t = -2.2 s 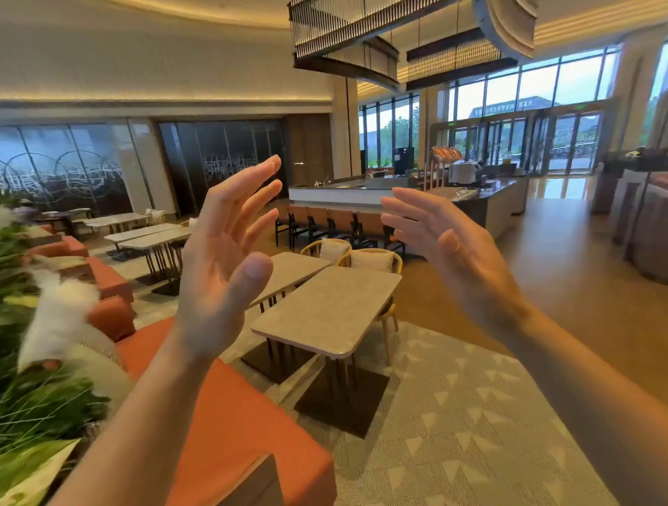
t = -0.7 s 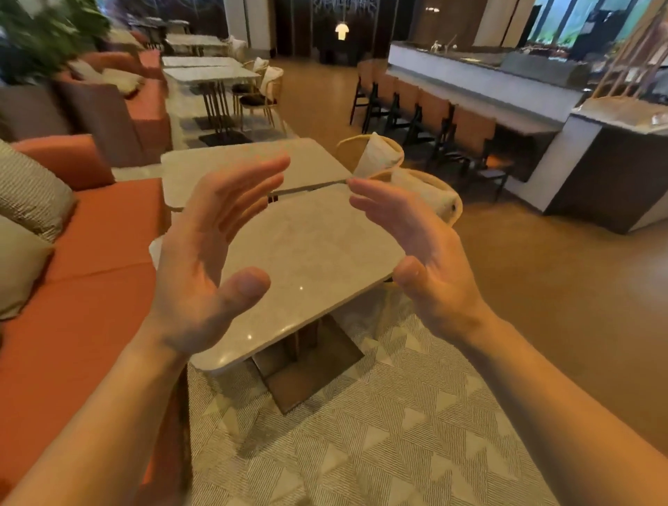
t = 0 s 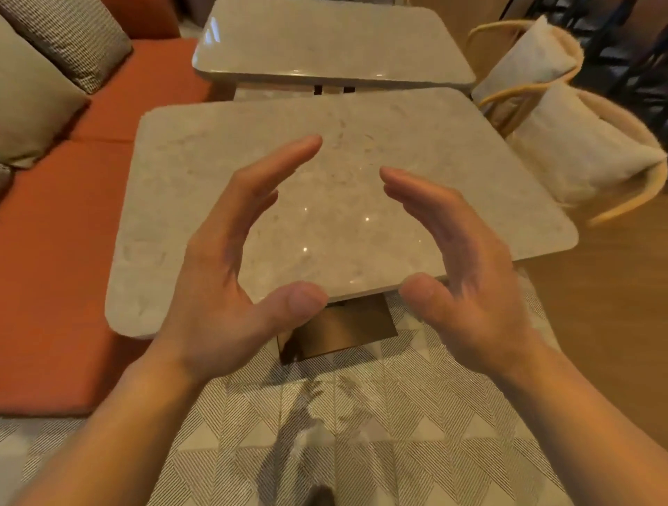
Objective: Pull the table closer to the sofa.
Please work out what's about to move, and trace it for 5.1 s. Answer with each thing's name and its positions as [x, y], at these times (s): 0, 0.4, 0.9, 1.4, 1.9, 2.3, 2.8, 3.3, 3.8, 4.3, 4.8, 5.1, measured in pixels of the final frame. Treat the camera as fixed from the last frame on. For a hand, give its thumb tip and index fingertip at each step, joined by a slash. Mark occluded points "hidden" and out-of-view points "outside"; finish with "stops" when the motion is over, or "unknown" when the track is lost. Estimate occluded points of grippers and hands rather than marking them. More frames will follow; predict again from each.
grey marble pedestal table: [334, 198] [334, 198] [309, 191] [307, 173] [301, 167] [297, 165] [299, 162] [310, 159] [316, 156] [317, 154] [315, 154] [325, 160]
left hand: [321, 276]/[317, 150] [327, 304]/[299, 233] [312, 303]/[296, 247] [275, 276]/[267, 222] [258, 263]/[257, 208] [249, 257]/[251, 202] [245, 257]/[248, 203] [292, 257]/[299, 204] [298, 257]/[304, 203] [312, 252]/[315, 197] [313, 252]/[313, 201] [323, 202]/[319, 162]
right hand: [402, 255]/[383, 178] [336, 287]/[344, 231] [321, 296]/[325, 243] [284, 273]/[290, 218] [266, 259]/[278, 207] [257, 254]/[273, 203] [252, 254]/[269, 203] [318, 256]/[326, 209] [325, 254]/[330, 207] [337, 248]/[340, 203] [338, 247]/[342, 202] [380, 189]/[379, 170]

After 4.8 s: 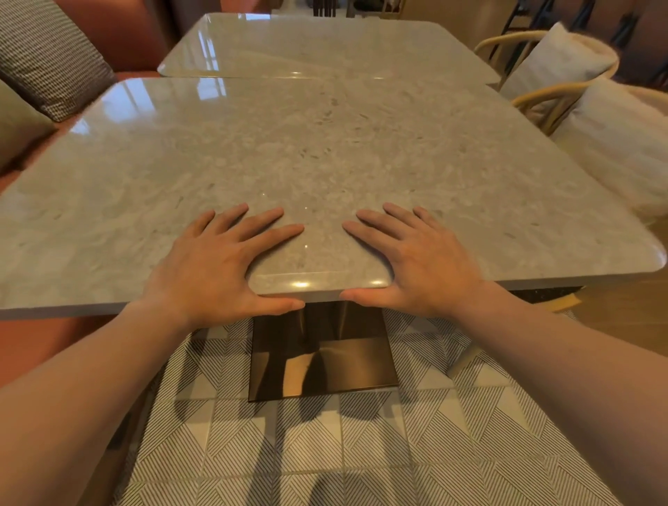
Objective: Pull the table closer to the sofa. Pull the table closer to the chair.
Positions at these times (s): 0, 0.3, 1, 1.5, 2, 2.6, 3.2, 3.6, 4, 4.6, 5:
grey marble pedestal table: [308, 167] [321, 175] [321, 175] [321, 175] [321, 175] [321, 175] [352, 166] [358, 171] [389, 159] [421, 142] [448, 123]
left hand: [302, 305]/[303, 224] [311, 208]/[303, 136] unknown
right hand: [345, 294]/[347, 225] [437, 174]/[419, 150] unknown

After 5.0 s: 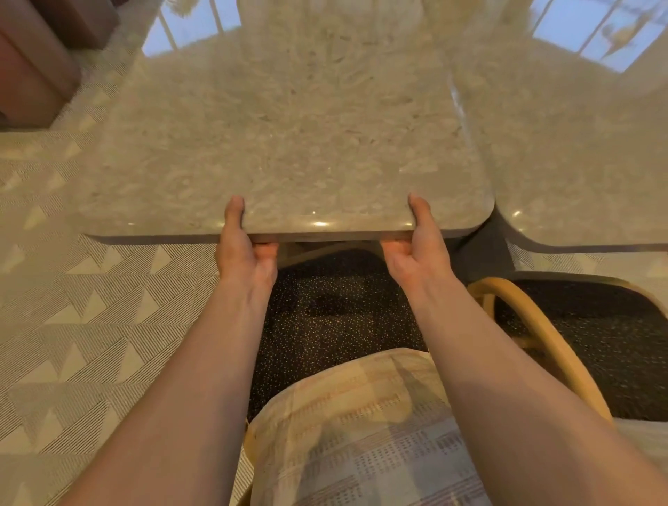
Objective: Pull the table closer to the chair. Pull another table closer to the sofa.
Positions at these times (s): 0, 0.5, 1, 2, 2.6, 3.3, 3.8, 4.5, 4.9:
grey marble pedestal table: [297, 83] [299, 89] outside outside hidden hidden hidden hidden hidden
left hand: [246, 196]/[251, 203] [242, 211]/[244, 218] [199, 124]/[269, 161] unknown
right hand: [401, 194]/[395, 196] [402, 209]/[399, 212] [392, 155]/[366, 185] unknown

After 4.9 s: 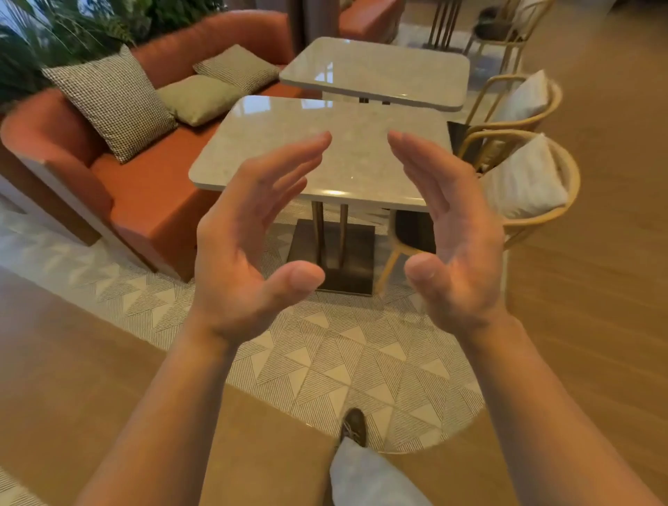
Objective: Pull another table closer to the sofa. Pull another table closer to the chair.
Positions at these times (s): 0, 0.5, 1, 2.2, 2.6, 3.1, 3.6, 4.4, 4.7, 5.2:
left hand: [320, 251]/[331, 147] [284, 96]/[292, 78] [278, 140]/[282, 122] [303, 184]/[307, 158] [304, 179]/[307, 154] [301, 177]/[307, 151] [296, 170]/[303, 143] [298, 161]/[303, 144] [307, 77]/[306, 73] [437, 38]/[428, 39]
right hand: [406, 228]/[402, 139] [311, 94]/[324, 82] [291, 143]/[309, 135] [307, 188]/[321, 165] [306, 182]/[319, 159] [304, 180]/[319, 158] [298, 172]/[315, 151] [296, 166]/[312, 150] [330, 78]/[340, 83] [483, 30]/[466, 39]

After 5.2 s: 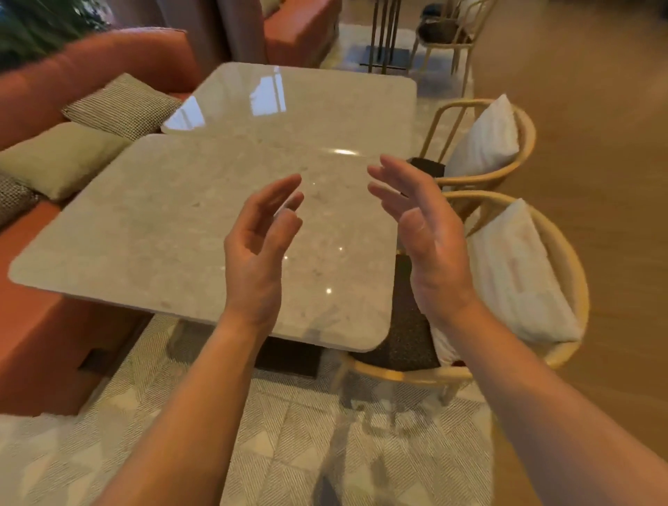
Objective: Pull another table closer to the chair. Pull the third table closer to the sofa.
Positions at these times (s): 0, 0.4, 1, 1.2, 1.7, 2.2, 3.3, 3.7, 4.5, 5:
grey marble pedestal table: [235, 224] [235, 224] [235, 224] [235, 224] [235, 224] [235, 224] [292, 214] [307, 202] [431, 99] [431, 99]
left hand: [295, 199]/[292, 171] [414, 110]/[360, 96] [526, 68]/[454, 76] [565, 63]/[483, 80] [471, 99]/[418, 120] [401, 207]/[397, 209] [378, 264]/[372, 268] [382, 265]/[374, 270] outside/[493, 10] outside
right hand: [405, 202]/[380, 156] [500, 94]/[433, 81] [535, 59]/[466, 69] [548, 51]/[472, 69] [468, 71]/[412, 95] [404, 171]/[399, 186] [387, 194]/[382, 202] [391, 196]/[386, 203] [526, 4]/[465, 29] outside

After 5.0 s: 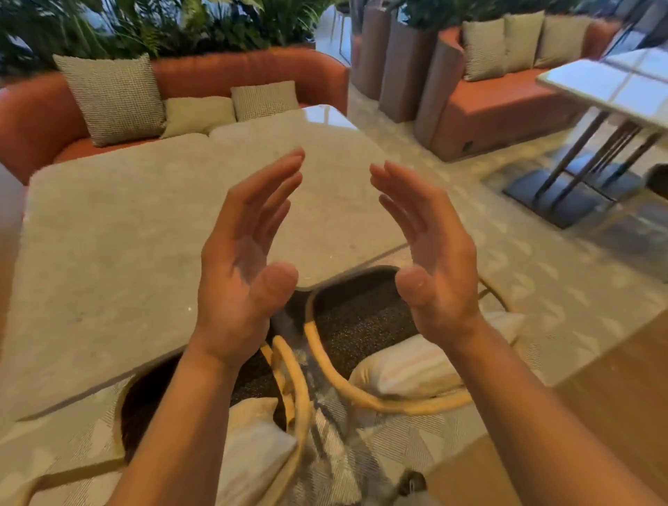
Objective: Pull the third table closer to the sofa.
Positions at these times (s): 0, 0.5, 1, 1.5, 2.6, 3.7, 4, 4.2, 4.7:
left hand: [297, 245]/[298, 158] outside outside outside [660, 5]/[655, 8] [598, 95]/[601, 91] [595, 95]/[601, 89] [589, 93]/[598, 87] [585, 88]/[597, 81]
right hand: [392, 237]/[378, 171] outside outside outside outside/[667, 14] [595, 100]/[610, 96] [593, 99]/[609, 96] [589, 95]/[605, 93] [585, 90]/[601, 89]

